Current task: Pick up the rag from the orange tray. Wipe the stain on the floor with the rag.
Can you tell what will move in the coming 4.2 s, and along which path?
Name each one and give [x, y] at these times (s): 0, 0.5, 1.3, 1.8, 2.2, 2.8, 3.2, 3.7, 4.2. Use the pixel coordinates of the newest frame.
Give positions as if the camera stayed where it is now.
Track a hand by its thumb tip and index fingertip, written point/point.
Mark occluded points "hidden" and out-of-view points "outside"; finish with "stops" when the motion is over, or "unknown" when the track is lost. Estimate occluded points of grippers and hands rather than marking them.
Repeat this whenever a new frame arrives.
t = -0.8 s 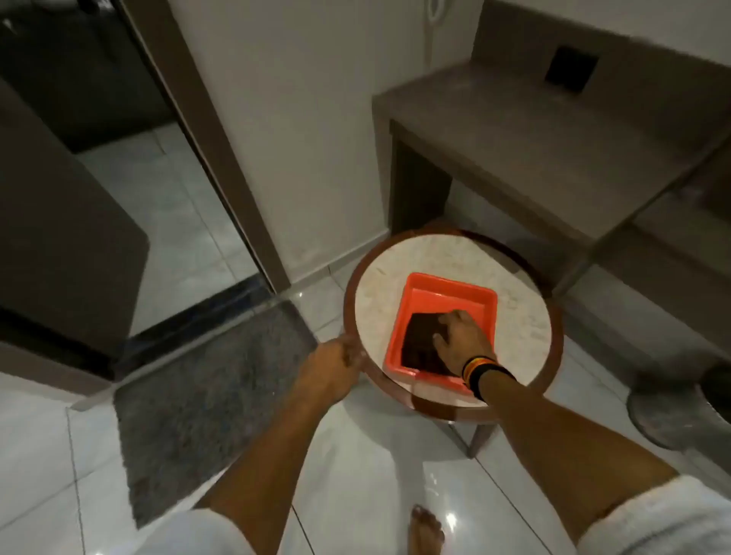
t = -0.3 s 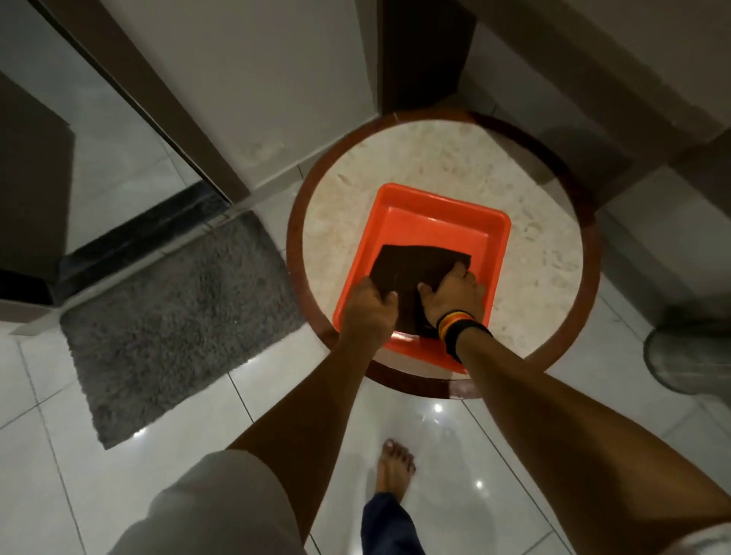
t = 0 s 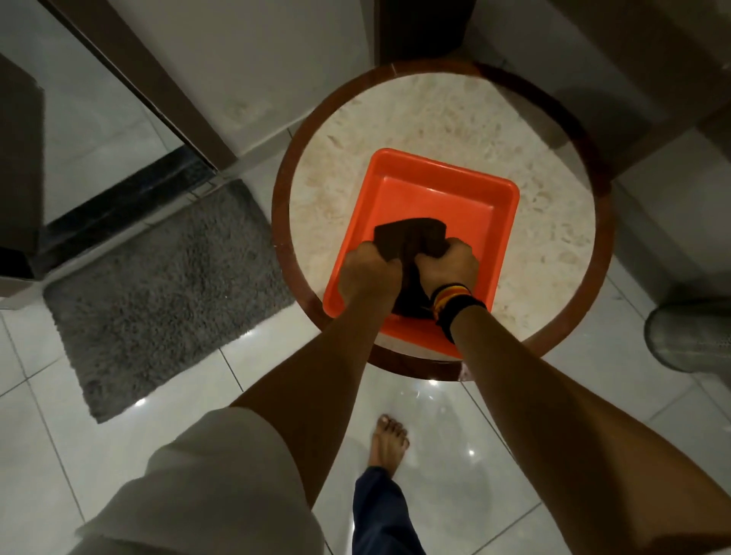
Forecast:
dark brown rag: [410, 261] [303, 307] outside [290, 549] [293, 524] [279, 516] [279, 489] [296, 455] [291, 442]
left hand: [396, 254]/[379, 254] [277, 296]/[272, 292] outside [260, 554]/[252, 548] [241, 521]/[205, 530] [242, 520]/[207, 528] [258, 536]/[209, 529] stops
right hand: [424, 257]/[430, 255] [327, 298]/[339, 283] outside [303, 542]/[306, 505] [294, 554]/[278, 522] [267, 537]/[272, 505] [254, 497]/[277, 462] [279, 457]/[292, 431] [275, 445]/[281, 418]

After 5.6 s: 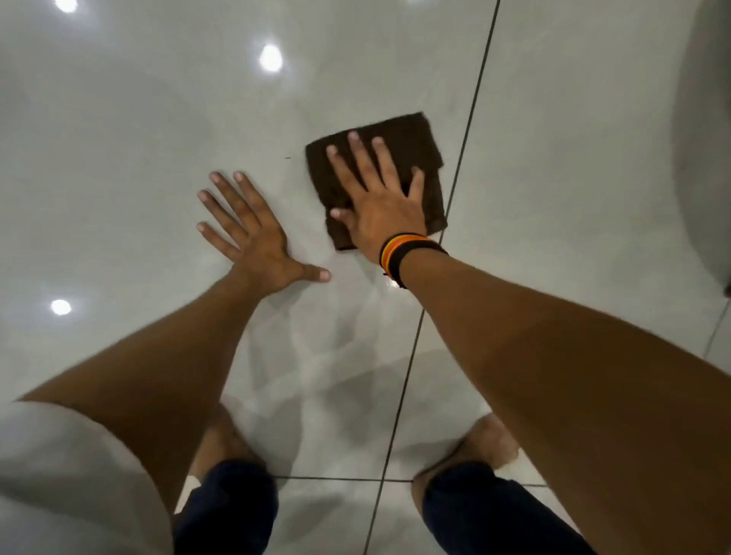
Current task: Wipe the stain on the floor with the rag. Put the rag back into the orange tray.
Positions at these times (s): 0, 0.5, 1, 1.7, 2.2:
dark brown rag: [376, 178] [380, 274] [550, 287] hidden hidden
left hand: [340, 269]/[239, 184] [362, 275]/[339, 274] [533, 199]/[472, 161] unknown
right hand: [339, 213]/[338, 152] [391, 277]/[424, 270] [605, 276]/[610, 231] unknown

